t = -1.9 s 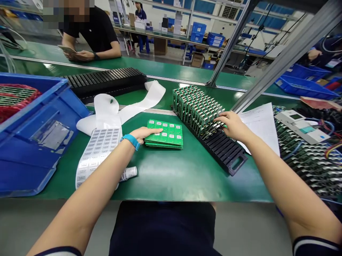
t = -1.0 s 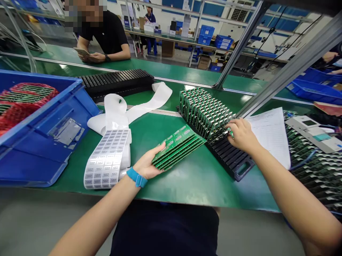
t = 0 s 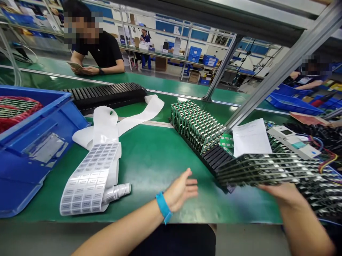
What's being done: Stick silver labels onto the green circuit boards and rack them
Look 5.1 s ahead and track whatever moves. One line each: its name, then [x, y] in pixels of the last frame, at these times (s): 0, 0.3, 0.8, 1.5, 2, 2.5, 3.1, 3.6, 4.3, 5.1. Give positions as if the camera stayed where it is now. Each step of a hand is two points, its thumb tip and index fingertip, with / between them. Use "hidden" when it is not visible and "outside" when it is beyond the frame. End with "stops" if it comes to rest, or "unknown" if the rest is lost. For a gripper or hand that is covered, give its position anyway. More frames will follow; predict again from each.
stack of labelled green circuit boards: [208, 164] [225, 160] [220, 150] [221, 153] [223, 154] [224, 156] [222, 142] [241, 154] [215, 142] [215, 142]
black slotted rack filled with boards: [202, 138] [202, 138] [202, 138] [202, 138] [202, 138] [202, 138] [202, 138] [202, 138] [206, 136] [195, 141]
white paper sheet: [251, 139] [251, 139] [251, 139] [251, 139] [251, 139] [251, 139] [251, 139] [251, 139] [273, 147] [293, 144]
left hand: [190, 167]/[195, 175] [200, 161]/[201, 155] [208, 155]/[207, 155] [208, 156]/[208, 155] [213, 155]/[211, 156] [211, 157]/[211, 159] [210, 147]/[207, 147] [222, 168]/[220, 170] [231, 188]/[229, 183] [181, 195]/[190, 192]

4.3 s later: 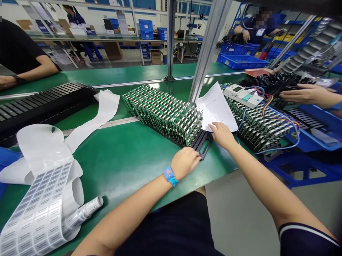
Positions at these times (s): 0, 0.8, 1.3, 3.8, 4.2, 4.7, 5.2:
black slotted rack filled with boards: [166, 119] [157, 128] [158, 128] [159, 116] [160, 117] [159, 114] [154, 102]
white paper sheet: [216, 109] [223, 103] [250, 66] [210, 142] [210, 142] [216, 140] [211, 132]
left hand: [199, 158]/[198, 154] [156, 184]/[164, 177] [166, 176]/[150, 154] [139, 108]/[138, 105] [181, 162]/[180, 155] [175, 152]/[170, 154] [166, 133]/[164, 130]
right hand: [213, 132]/[208, 127] [237, 115]/[234, 115] [256, 118]/[256, 115] [195, 92]/[183, 100] [213, 157]/[218, 149] [211, 159]/[207, 147] [223, 149]/[222, 147]

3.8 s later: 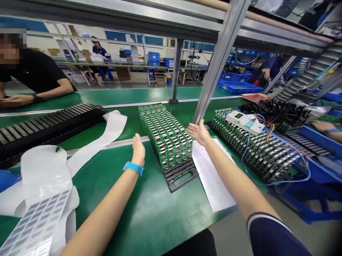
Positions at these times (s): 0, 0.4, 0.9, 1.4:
black slotted rack filled with boards: [166, 141] [166, 141] [165, 138] [160, 125]
white paper sheet: [216, 174] [216, 174] [224, 171] [219, 163]
left hand: [147, 134]/[146, 130] [187, 192]/[186, 184] [180, 181]/[175, 182] [171, 157]/[169, 154]
right hand: [200, 119]/[188, 125] [221, 188]/[226, 178] [218, 190]/[214, 175] [231, 180]/[229, 176]

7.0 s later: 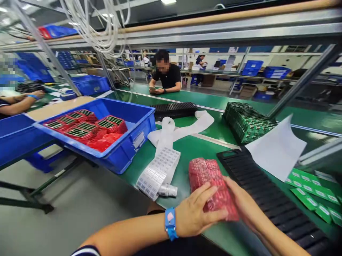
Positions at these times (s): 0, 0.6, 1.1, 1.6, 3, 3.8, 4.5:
red bubble wrap: [211, 186] [214, 196] [201, 195] [202, 198] [218, 184] [198, 186] [198, 186]
stack of unlabelled green circuit boards: hidden hidden hidden [196, 166] [225, 203] [227, 199] [231, 199]
left hand: [215, 227]/[225, 214] [214, 185]/[211, 182] [216, 192]/[201, 185] [211, 185]/[199, 195] [223, 141]/[215, 163] [217, 208]/[216, 187] [217, 214]/[215, 186]
right hand: [230, 176]/[218, 174] [214, 167]/[212, 158] [200, 162]/[204, 162] [201, 164]/[207, 164] [226, 199]/[225, 183] [234, 208]/[236, 191] [237, 218]/[239, 200]

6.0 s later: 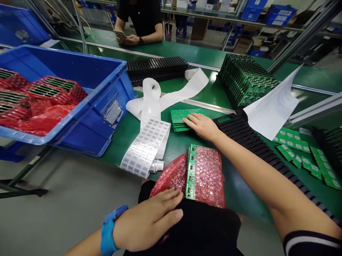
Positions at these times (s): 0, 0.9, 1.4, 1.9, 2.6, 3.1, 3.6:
red bubble wrap: [192, 178] [212, 173] [260, 181] [223, 183] [223, 177] [161, 138] [77, 85]
stack of unlabelled green circuit boards: [186, 119] [194, 135] stops
stack of unlabelled green circuit boards: [199, 173] [208, 175] [221, 173] [198, 144] [200, 117] [195, 118] [191, 119]
left hand: [179, 213]/[188, 193] [210, 169]/[208, 169] [212, 168]/[207, 159] [189, 143]/[188, 136] [195, 124]/[200, 115] unknown
right hand: [193, 125]/[184, 120] [224, 200]/[215, 184] [269, 192]/[263, 179] [275, 191]/[267, 166] [240, 183]/[235, 172] unknown

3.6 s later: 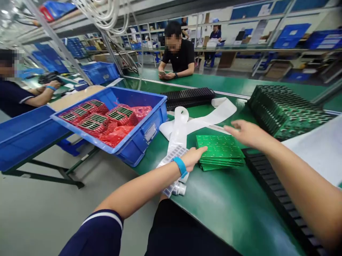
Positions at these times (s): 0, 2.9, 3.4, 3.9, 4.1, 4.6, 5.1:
stack of unlabelled green circuit boards: [219, 149] [219, 158] stops
red bubble-wrapped pack of boards: [121, 115] hidden [124, 108] [141, 86] [142, 95] [171, 92] [272, 229]

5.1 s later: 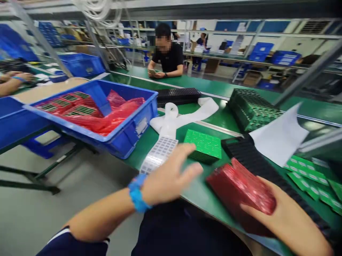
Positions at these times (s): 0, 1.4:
red bubble-wrapped pack of boards: [240, 193] [252, 206]
left hand: [193, 159]/[193, 141] [240, 172]/[233, 169]
right hand: [244, 203]/[255, 178] [248, 201]/[267, 218]

